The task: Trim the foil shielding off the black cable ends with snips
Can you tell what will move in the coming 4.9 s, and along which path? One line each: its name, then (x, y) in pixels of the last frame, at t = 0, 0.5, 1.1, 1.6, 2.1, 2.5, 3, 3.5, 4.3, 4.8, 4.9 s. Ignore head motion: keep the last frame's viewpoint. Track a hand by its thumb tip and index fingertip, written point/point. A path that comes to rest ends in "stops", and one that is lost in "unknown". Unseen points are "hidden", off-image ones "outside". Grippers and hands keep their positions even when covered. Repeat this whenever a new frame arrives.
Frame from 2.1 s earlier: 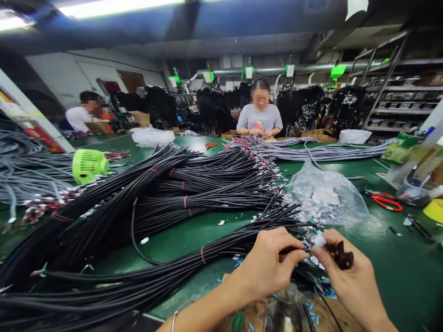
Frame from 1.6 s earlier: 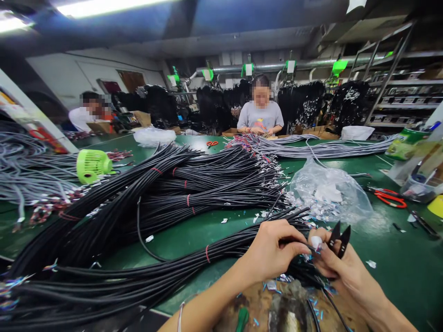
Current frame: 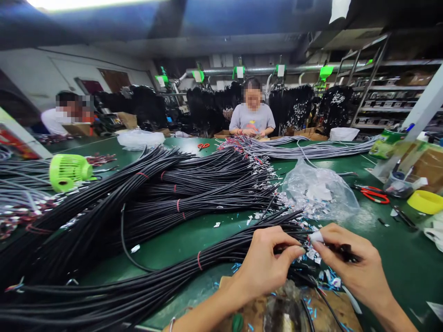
black thread snips: (344, 252) (330, 249) (331, 256) (331, 257) (331, 259) (334, 249) (326, 238) (332, 244) (348, 244) (347, 247) (343, 249)
left hand: (300, 248)/(304, 253) (296, 242)/(292, 247) (290, 241)/(291, 252) (290, 240)/(292, 242) (292, 235)/(294, 260) (297, 247)/(300, 257) (300, 244)/(302, 252) (298, 241)/(298, 266) (298, 240)/(297, 270) (296, 239)/(298, 265) (296, 241)/(298, 264)
right hand: (314, 244)/(313, 247) (311, 239)/(302, 225) (307, 247)/(296, 237) (308, 245)/(300, 235) (310, 247)/(303, 240) (308, 244)/(311, 247) (307, 240)/(305, 245) (318, 234)/(323, 241) (336, 227)/(339, 230) (317, 237)/(316, 243) (315, 240)/(316, 249)

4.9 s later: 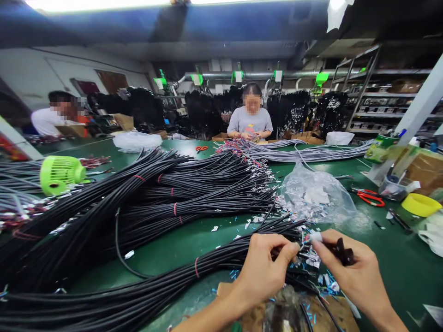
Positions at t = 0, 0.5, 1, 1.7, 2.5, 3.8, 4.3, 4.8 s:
black thread snips: (341, 252) (342, 253) (334, 284) (345, 263) (331, 284) (341, 263) (337, 267) (329, 242)
left hand: (295, 244)/(298, 268) (298, 248)/(300, 265) (297, 242)/(298, 266) (297, 243)/(296, 256) (301, 249)/(295, 266) (300, 251)/(291, 261) (300, 251)/(292, 261) (301, 250)/(299, 261)
right hand: (314, 244)/(315, 252) (311, 246)/(311, 251) (310, 256)/(308, 254) (313, 249)/(314, 251) (313, 256)/(309, 251) (314, 251)/(313, 254) (315, 252)/(311, 251) (307, 250)/(305, 259)

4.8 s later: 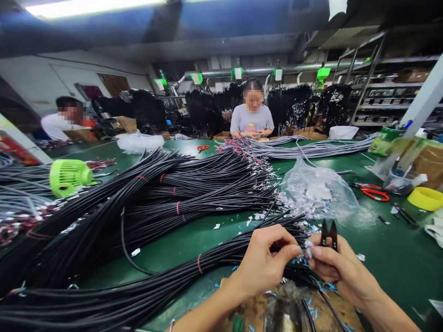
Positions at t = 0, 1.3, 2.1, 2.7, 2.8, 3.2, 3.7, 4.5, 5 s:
black thread snips: (329, 238) (340, 248) (328, 271) (342, 229) (336, 228) (323, 228) (336, 238) (340, 264) (327, 252)
black cable with foil-shielded end: hidden hidden hidden hidden hidden hidden (283, 230) (287, 238) (282, 239)
left hand: (300, 246)/(299, 257) (298, 242)/(298, 257) (298, 242)/(297, 256) (289, 245)/(293, 243) (285, 240)/(290, 237) (292, 248)/(299, 248) (290, 228)/(293, 228) (292, 237)/(298, 252) (293, 236)/(294, 238)
right hand: (307, 245)/(305, 255) (310, 250)/(306, 249) (309, 258)/(301, 257) (328, 220)/(327, 234) (323, 221)/(321, 234) (316, 225)/(313, 229) (317, 229)/(312, 227) (317, 248)/(313, 242) (307, 242)/(301, 231)

